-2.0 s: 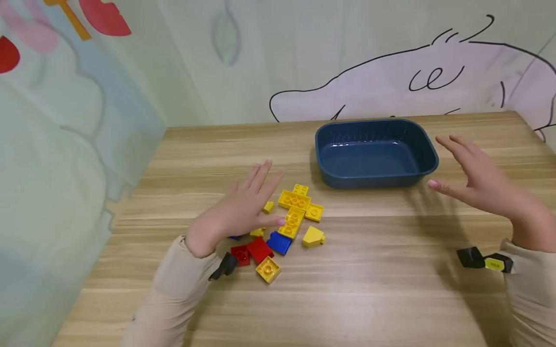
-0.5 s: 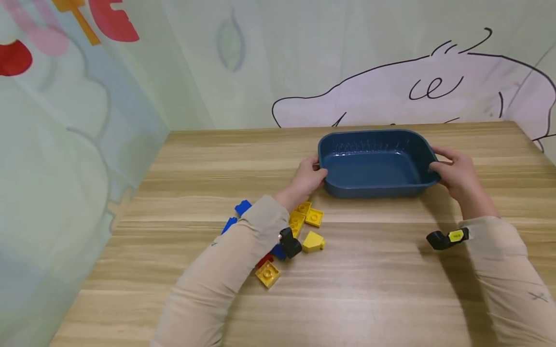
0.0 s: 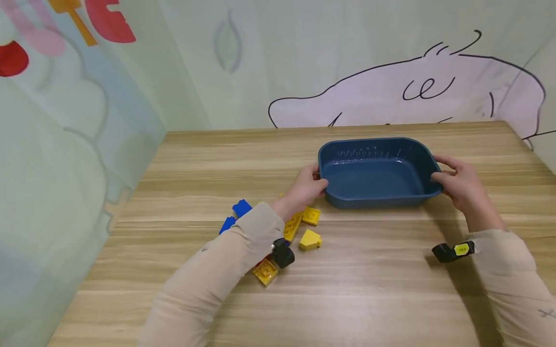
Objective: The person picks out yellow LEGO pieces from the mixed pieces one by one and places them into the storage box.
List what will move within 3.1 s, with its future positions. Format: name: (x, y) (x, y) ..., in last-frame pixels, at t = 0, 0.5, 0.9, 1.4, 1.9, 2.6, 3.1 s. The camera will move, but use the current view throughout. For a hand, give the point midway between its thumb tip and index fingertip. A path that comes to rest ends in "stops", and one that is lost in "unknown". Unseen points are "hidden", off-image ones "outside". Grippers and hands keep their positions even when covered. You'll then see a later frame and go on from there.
dark blue storage box: (380, 173) (386, 184) (388, 195) (393, 206) (396, 219) (400, 234) (398, 236)
left hand: (316, 174) (319, 188) (321, 196) (322, 207) (323, 218) (321, 234) (308, 217)
right hand: (416, 167) (425, 179) (431, 188) (436, 200) (443, 212) (448, 226) (447, 227)

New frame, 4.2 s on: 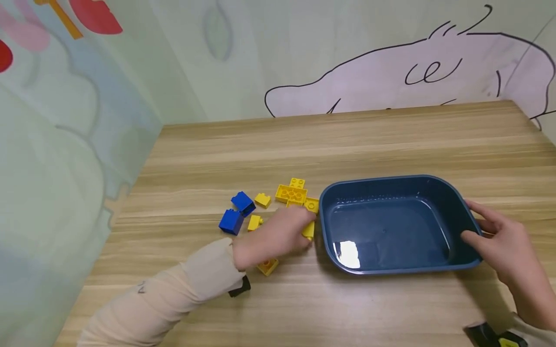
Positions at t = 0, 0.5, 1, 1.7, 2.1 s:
yellow sloped LEGO brick: (308, 230) (304, 213) (322, 200) (349, 205) (350, 208)
left hand: (305, 232) (299, 217) (318, 202) (342, 209) (343, 212)

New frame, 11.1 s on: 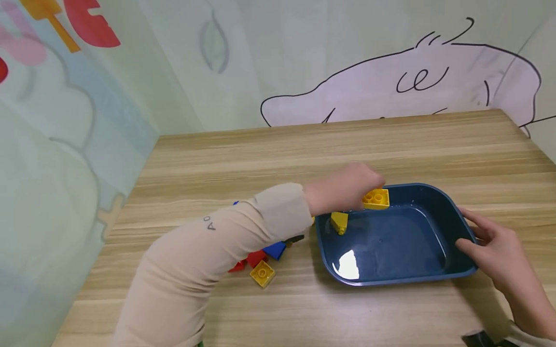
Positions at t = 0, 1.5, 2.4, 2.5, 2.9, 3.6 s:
long yellow LEGO brick: (374, 199) (373, 225) (369, 223) stops
left hand: (360, 197) (361, 222) (349, 212) (348, 210) (333, 193) (298, 185)

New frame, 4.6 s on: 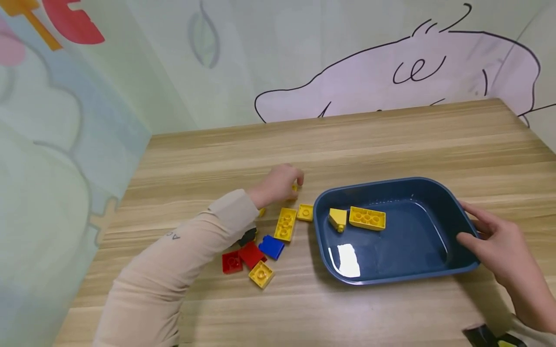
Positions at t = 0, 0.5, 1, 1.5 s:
square yellow LEGO piece: (295, 188) (295, 188) (297, 187) (311, 175)
left hand: (289, 190) (289, 192) (291, 191) (306, 182)

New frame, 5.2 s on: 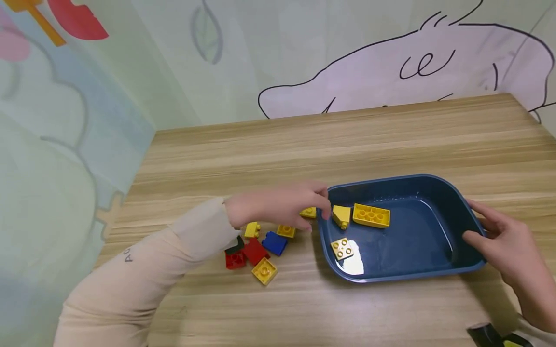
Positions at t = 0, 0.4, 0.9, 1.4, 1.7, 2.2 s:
square yellow LEGO piece: (308, 212) (308, 212) (311, 208) (310, 205) (310, 201) (305, 193)
left hand: (308, 227) (297, 209) (310, 210) (307, 209) (305, 204) (302, 197)

